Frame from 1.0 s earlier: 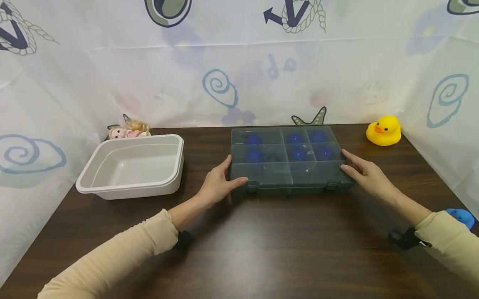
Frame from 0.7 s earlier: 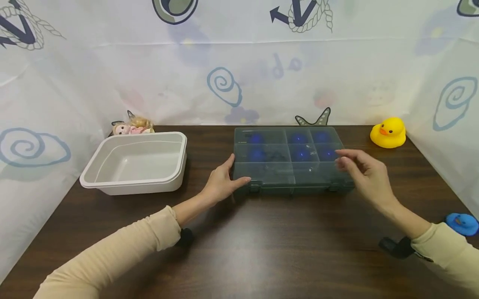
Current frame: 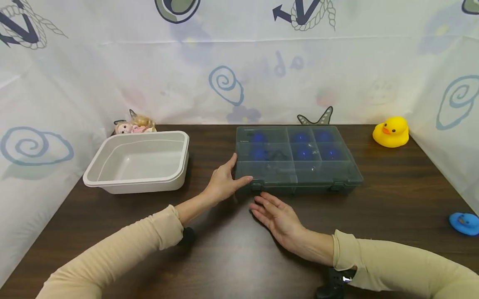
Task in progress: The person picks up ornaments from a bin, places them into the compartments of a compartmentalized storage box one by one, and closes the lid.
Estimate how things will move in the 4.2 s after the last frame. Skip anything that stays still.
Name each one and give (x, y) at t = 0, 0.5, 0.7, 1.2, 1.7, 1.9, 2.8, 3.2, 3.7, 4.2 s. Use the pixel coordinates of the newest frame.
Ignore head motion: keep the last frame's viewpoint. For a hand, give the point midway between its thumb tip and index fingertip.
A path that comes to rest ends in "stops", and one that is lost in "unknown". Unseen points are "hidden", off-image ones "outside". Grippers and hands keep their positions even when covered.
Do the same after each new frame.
left hand: (237, 165) (237, 165) (237, 165) (237, 164) (239, 157) (274, 155) (328, 175) stops
right hand: (256, 197) (256, 197) (255, 197) (249, 191) (255, 195) (277, 203) (335, 194) stops

